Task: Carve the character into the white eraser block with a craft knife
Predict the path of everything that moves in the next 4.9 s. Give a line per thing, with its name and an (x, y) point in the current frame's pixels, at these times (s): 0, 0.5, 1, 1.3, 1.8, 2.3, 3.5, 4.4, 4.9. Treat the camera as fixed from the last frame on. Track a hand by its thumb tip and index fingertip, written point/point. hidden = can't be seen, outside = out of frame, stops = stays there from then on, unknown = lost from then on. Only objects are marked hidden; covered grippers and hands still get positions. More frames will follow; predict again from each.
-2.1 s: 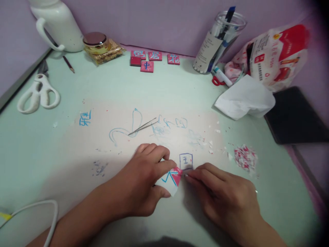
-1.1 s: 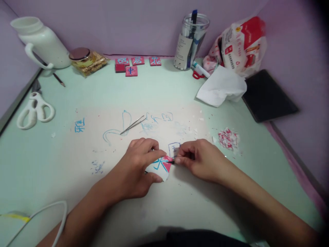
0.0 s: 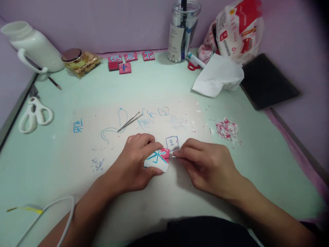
right hand: (186, 158)/(175, 157) (186, 156)/(178, 153) (190, 160)/(175, 157) (199, 164)/(175, 158) (197, 163)/(174, 156) (200, 164)/(174, 156) (196, 160)/(173, 155) stops

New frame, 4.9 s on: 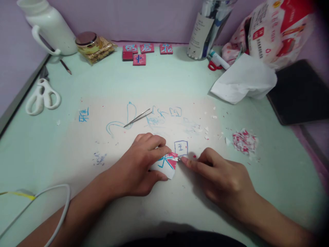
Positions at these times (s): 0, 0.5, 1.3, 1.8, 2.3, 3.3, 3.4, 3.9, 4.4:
craft knife: (180, 159) (204, 152) (197, 158) (193, 164) (190, 161) (187, 163) (187, 164) (189, 166) (190, 167)
left hand: (171, 177)/(172, 159) (166, 177)/(176, 155) (172, 175)/(172, 148) (170, 171)/(173, 148) (168, 170)/(174, 150) (165, 167)/(177, 147) stops
right hand: (206, 169)/(184, 160) (214, 159)/(203, 149) (207, 163)/(200, 159) (203, 167)/(195, 164) (201, 164)/(193, 161) (202, 169)/(192, 166) (202, 169)/(192, 167) (202, 168)/(194, 169) (205, 169)/(194, 170)

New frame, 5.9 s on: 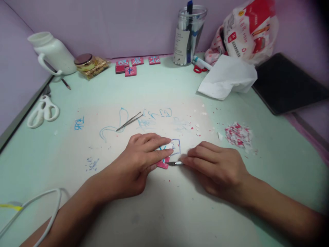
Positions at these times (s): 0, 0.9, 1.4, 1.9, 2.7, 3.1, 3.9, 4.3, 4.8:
craft knife: (179, 163) (183, 156) (183, 156) (182, 158) (180, 157) (180, 154) (176, 161) stops
left hand: (153, 160)/(176, 153) (168, 163)/(172, 150) (155, 171)/(173, 149) (162, 184)/(172, 145) (162, 169)/(166, 149) stops
right hand: (195, 162)/(182, 163) (195, 156)/(186, 155) (196, 156)/(186, 155) (197, 159)/(186, 157) (198, 158)/(184, 158) (196, 152)/(184, 153) (194, 163)/(178, 160) (192, 162)/(178, 161) (191, 162)/(177, 159)

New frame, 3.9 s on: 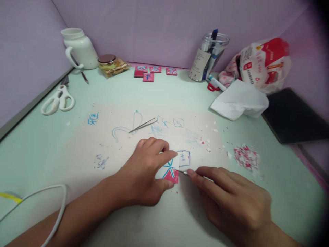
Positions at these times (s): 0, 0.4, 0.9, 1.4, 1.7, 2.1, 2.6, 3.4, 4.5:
right hand: (206, 179)/(190, 173) (204, 177)/(189, 174) (202, 177)/(188, 172) (208, 180)/(190, 175) (210, 184)/(188, 177) (203, 176)/(185, 177) (205, 175)/(191, 175) (208, 179)/(189, 177) (201, 176)/(189, 175)

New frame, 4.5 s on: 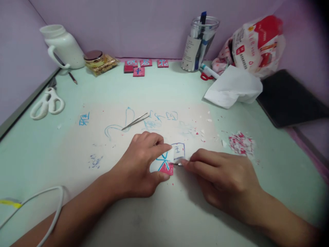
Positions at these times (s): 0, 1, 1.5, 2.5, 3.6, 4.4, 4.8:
left hand: (166, 171)/(172, 152) (167, 171)/(172, 152) (167, 170)/(173, 152) (170, 171)/(167, 151) (170, 169)/(165, 158) (172, 170)/(166, 156) (172, 171)/(168, 153)
right hand: (195, 166)/(184, 167) (205, 169)/(188, 172) (194, 169)/(182, 172) (204, 173)/(189, 170) (197, 175)/(185, 176) (204, 175)/(184, 168) (204, 173)/(186, 170)

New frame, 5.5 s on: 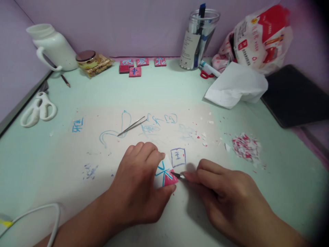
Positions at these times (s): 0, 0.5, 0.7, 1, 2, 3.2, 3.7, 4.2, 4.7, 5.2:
craft knife: (182, 176) (183, 175) (182, 175) (181, 175) (180, 175) (187, 166) (187, 173) (186, 173) stops
left hand: (171, 183)/(163, 169) (171, 185)/(167, 163) (172, 185)/(167, 164) (172, 186)/(168, 165) (169, 185)/(176, 163) (179, 188)/(167, 145) (158, 190)/(170, 159) (162, 190)/(171, 162) stops
right hand: (200, 184)/(184, 185) (200, 181)/(185, 181) (201, 182)/(189, 186) (200, 181)/(188, 185) (199, 178)/(181, 181) (202, 172)/(190, 173) (209, 180)/(191, 177) (212, 181)/(191, 179) (207, 181)/(187, 176) (208, 181)/(191, 181)

